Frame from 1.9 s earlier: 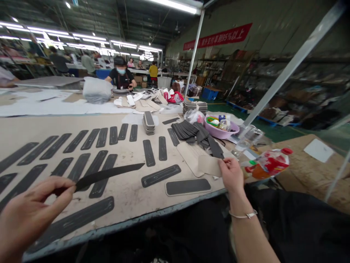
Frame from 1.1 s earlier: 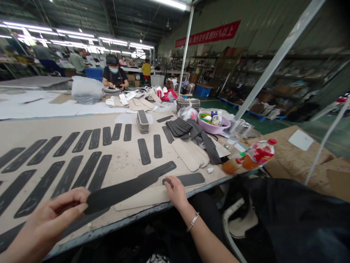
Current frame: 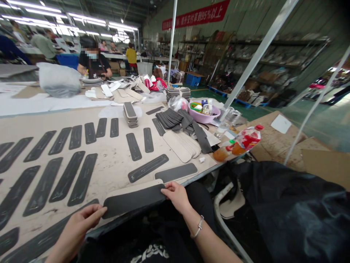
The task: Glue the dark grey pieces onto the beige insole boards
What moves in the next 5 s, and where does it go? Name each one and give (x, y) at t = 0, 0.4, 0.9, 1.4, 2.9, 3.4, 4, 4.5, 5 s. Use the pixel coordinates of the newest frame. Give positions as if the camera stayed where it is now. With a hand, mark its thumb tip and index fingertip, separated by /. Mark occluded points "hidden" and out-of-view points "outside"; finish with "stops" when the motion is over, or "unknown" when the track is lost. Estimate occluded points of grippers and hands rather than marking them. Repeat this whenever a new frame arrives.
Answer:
beige insole board: (134, 191) (134, 191) (125, 195) (130, 192) (131, 197) (136, 196) (131, 196) (132, 197) (127, 200)
left hand: (106, 206)/(100, 216) (108, 199)/(104, 209) (108, 202)/(105, 211) (108, 200)/(105, 210) (107, 203)/(105, 203) (119, 215)/(121, 201) (119, 217)/(121, 201) (117, 217)/(121, 202) (154, 215)/(154, 192)
right hand: (162, 190)/(164, 189) (163, 185)/(163, 185) (163, 187)/(164, 188) (162, 186)/(164, 187) (163, 187)/(164, 188) (162, 186)/(164, 187) (149, 196)/(150, 183) (148, 207)/(155, 185) (151, 206)/(156, 187)

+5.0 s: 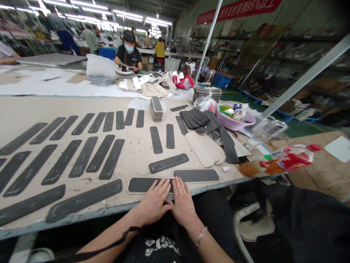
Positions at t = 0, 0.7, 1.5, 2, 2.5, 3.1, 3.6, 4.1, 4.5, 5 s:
dark grey strip: (150, 185) (159, 186) (197, 173) (202, 174) stops
beige insole board: (150, 186) (159, 188) (197, 175) (202, 176) stops
dark grey strip: (168, 163) (168, 163) (168, 163) (168, 163) (168, 161) (159, 154) (147, 149) (130, 137) (130, 141) (143, 152)
beige insole board: (199, 149) (199, 149) (199, 149) (199, 149) (200, 146) (203, 144) (202, 144) (203, 152) (163, 163) (158, 168)
left hand: (171, 207)/(172, 186) (147, 204)/(148, 183) unknown
right hand: (167, 198)/(173, 181) (179, 187)/(185, 177) (218, 168)/(218, 165) (218, 167)/(217, 161) (211, 161)/(212, 160) (219, 154)/(219, 154) (221, 155)/(220, 155) (216, 147)/(216, 150) (184, 154)/(184, 157) (174, 153)/(171, 149)

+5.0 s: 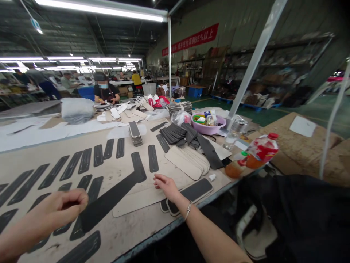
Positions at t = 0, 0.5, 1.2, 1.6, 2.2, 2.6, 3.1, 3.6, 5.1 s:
dark grey strip: (110, 194) (127, 197) (141, 199) (141, 201) (141, 201) (141, 199) (142, 200) (141, 199) (140, 197)
right hand: (155, 180)/(153, 176) (158, 180)/(157, 182) (166, 193)/(167, 191) (166, 193)/(168, 192) (167, 194)/(168, 193) (167, 194)/(168, 192) (167, 194)/(167, 188) (167, 191)/(164, 180) (161, 194)/(159, 191)

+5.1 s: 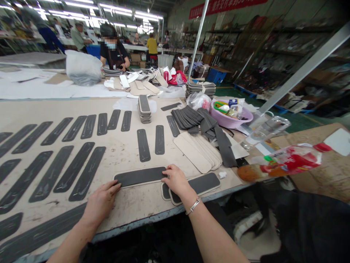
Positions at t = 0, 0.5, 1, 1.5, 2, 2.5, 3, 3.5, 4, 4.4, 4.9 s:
left hand: (115, 191)/(121, 186) (116, 191)/(121, 186) (114, 187)/(116, 182) (114, 182)/(114, 177) (114, 182)/(114, 178) (114, 181)/(116, 179) (114, 179)/(116, 181) (111, 180)/(115, 180) (155, 188)/(150, 171) (140, 192)/(135, 174) (137, 189)/(134, 172)
right hand: (163, 179)/(161, 175) (165, 175)/(165, 174) (166, 174)/(168, 169) (166, 175)/(166, 169) (166, 174)/(165, 170) (166, 175)/(165, 172) (170, 165)/(167, 163) (152, 185)/(155, 171) (156, 186)/(155, 173) (154, 186)/(155, 172) (137, 199)/(143, 175)

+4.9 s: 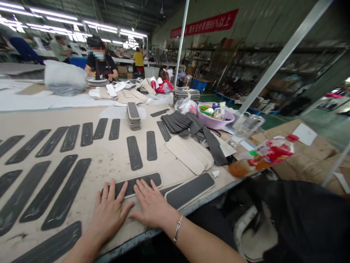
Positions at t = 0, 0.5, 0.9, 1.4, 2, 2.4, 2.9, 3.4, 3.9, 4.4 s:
dark grey strip: (132, 186) (132, 187) (136, 187) (135, 187) (134, 188) (135, 187) (138, 186) (130, 185) (146, 194) (160, 193)
beige insole board: (132, 188) (132, 189) (136, 190) (135, 190) (134, 190) (135, 189) (138, 188) (130, 187) (148, 196) (162, 195)
left hand: (130, 203)/(125, 184) (130, 202)/(125, 184) (130, 203)/(125, 184) (130, 203)/(124, 184) (130, 203)/(125, 184) (130, 203)/(125, 185) (122, 192)/(121, 181) (120, 192)/(115, 189) (142, 192)/(143, 196) (156, 200)/(157, 203)
right hand: (130, 214)/(135, 185) (146, 192)/(153, 175) (155, 179)/(162, 166) (156, 182)/(164, 165) (147, 185)/(152, 167) (145, 193)/(151, 175) (154, 182)/(156, 166) (153, 174)/(154, 169) (172, 162)/(171, 168) (180, 160)/(182, 168)

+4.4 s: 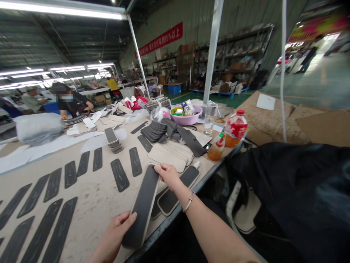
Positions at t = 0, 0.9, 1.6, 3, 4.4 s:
dark grey strip: (142, 205) (167, 196) (167, 200) stops
beige insole board: (144, 206) (168, 197) (168, 201) stops
beige insole board: (167, 159) (164, 158) (165, 159) (119, 216) (116, 212)
left hand: (138, 213)/(143, 216) (154, 199)/(154, 193) outside outside unknown
right hand: (155, 167)/(160, 174) (174, 166)/(177, 160) (171, 162)/(173, 161) (135, 209)/(133, 213) (132, 184)/(131, 184)

